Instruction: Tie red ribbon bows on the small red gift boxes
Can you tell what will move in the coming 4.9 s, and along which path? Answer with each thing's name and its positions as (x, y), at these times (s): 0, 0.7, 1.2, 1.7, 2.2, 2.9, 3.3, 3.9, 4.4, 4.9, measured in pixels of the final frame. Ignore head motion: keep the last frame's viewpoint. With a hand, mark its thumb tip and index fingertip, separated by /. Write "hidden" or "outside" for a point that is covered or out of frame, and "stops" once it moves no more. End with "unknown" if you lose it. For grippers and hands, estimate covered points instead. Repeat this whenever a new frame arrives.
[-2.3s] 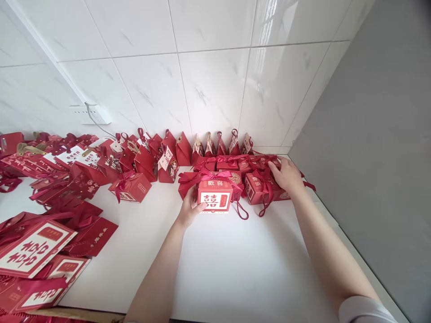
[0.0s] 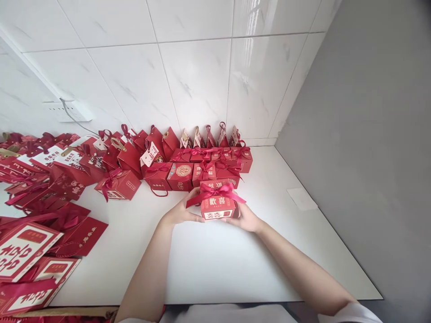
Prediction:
left hand: (205, 222)/(208, 189) (205, 203)/(197, 210) (205, 204)/(195, 210) (203, 204)/(194, 211) (202, 205)/(192, 212) (214, 194)/(211, 189) (215, 197)/(214, 199) (204, 190)/(199, 196) (208, 199)/(199, 208) (205, 204)/(196, 210)
right hand: (222, 221)/(221, 192) (221, 206)/(217, 194) (215, 212)/(212, 195) (215, 211)/(211, 197) (215, 211)/(211, 197) (222, 187)/(228, 194) (220, 187)/(225, 191) (226, 184)/(225, 187) (215, 199)/(216, 197) (218, 196)/(218, 195)

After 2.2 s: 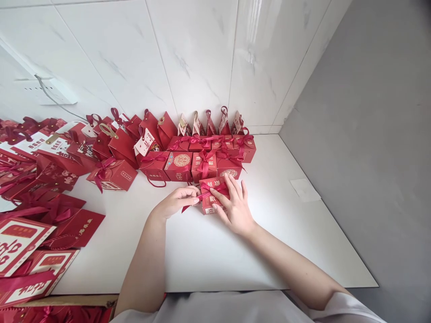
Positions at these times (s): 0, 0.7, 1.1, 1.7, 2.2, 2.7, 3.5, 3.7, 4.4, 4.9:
left hand: (201, 198)/(191, 205) (214, 186)/(211, 181) (215, 189)/(214, 191) (203, 182)/(198, 188) (207, 192)/(198, 200) (205, 196)/(195, 202) (218, 189)/(218, 190) (218, 190)/(217, 191) (209, 186)/(208, 185) (205, 181)/(201, 179)
right hand: (215, 204)/(211, 189) (223, 179)/(229, 186) (221, 179)/(226, 183) (227, 176)/(226, 179) (215, 191)/(216, 189) (218, 189)/(219, 187) (225, 184)/(234, 187) (226, 184)/(234, 187) (229, 183)/(230, 183) (230, 183)/(236, 185)

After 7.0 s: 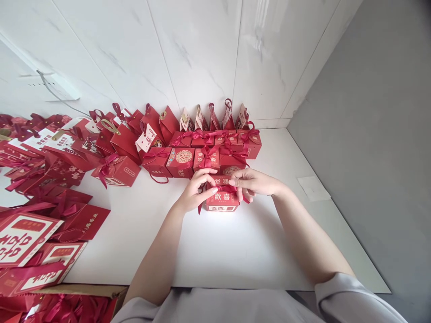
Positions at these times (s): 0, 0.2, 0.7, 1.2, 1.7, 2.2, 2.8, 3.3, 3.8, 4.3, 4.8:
left hand: (216, 189)/(214, 189) (216, 186)/(213, 189) (217, 184)/(208, 191) (214, 181)/(215, 189) (213, 183)/(216, 190) (212, 187)/(205, 197) (203, 179)/(201, 183) (207, 192)/(191, 197) (204, 197)/(188, 200) (201, 187)/(203, 186) (213, 204)/(211, 198)
right hand: (228, 183)/(238, 189) (230, 192)/(239, 196) (228, 195)/(234, 196) (223, 188)/(234, 195) (223, 190)/(235, 195) (226, 192)/(236, 196) (226, 190)/(234, 197) (226, 187)/(234, 196) (225, 187)/(236, 195) (225, 194)/(232, 200) (231, 200)/(236, 203)

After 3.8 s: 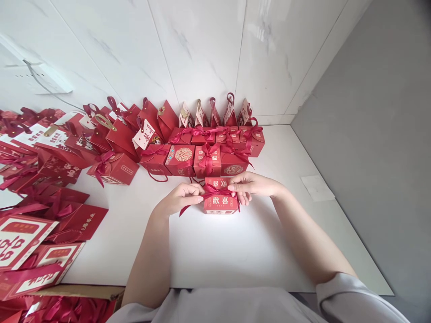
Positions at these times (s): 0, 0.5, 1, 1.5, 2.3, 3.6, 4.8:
red gift box with white double-happiness panel: (220, 196) (219, 202) (222, 204) (222, 205) (223, 202) (222, 197) (224, 198)
left hand: (205, 198)/(188, 201) (202, 187)/(204, 186) (214, 205)/(212, 199) (217, 206)/(210, 210) (215, 196)/(209, 205) (210, 193)/(196, 204) (210, 203)/(196, 208)
right hand: (227, 188)/(238, 196) (227, 195)/(234, 201) (234, 202)/(239, 205) (233, 204)/(240, 206) (230, 199)/(243, 203) (231, 189)/(241, 195) (231, 191)/(242, 193)

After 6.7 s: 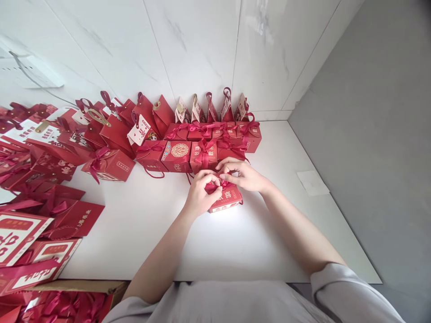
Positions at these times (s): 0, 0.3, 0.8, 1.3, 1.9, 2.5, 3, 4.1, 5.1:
left hand: (219, 188)/(219, 187) (218, 188)/(218, 188) (217, 188)/(218, 187) (218, 188)/(218, 188) (207, 177)/(201, 183) (205, 177)/(200, 183) (209, 191)/(199, 200) (222, 187)/(220, 187) (214, 216)/(210, 176)
right hand: (221, 177)/(228, 181) (228, 168)/(226, 172) (245, 175)/(242, 174) (221, 181)/(225, 185) (232, 169)/(234, 175) (231, 182)/(237, 181) (231, 183)/(239, 189) (228, 180)/(235, 186) (239, 211)/(234, 167)

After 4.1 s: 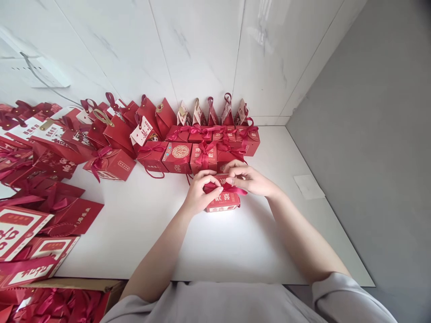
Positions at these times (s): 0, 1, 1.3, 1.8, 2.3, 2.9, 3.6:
red gift box with white double-happiness panel: (222, 194) (222, 195) (221, 196) (222, 189) (224, 178) (225, 179) (212, 182)
left hand: (221, 188)/(219, 188) (213, 216)/(209, 177) (213, 208)/(210, 176) (214, 203)/(208, 175) (206, 193)/(211, 173) (206, 194)/(207, 170) (188, 183)/(211, 174)
right hand: (227, 181)/(234, 187) (237, 212)/(233, 169) (232, 210)/(231, 174) (230, 205)/(231, 173) (239, 192)/(235, 174) (238, 195)/(238, 174) (216, 223)/(228, 196)

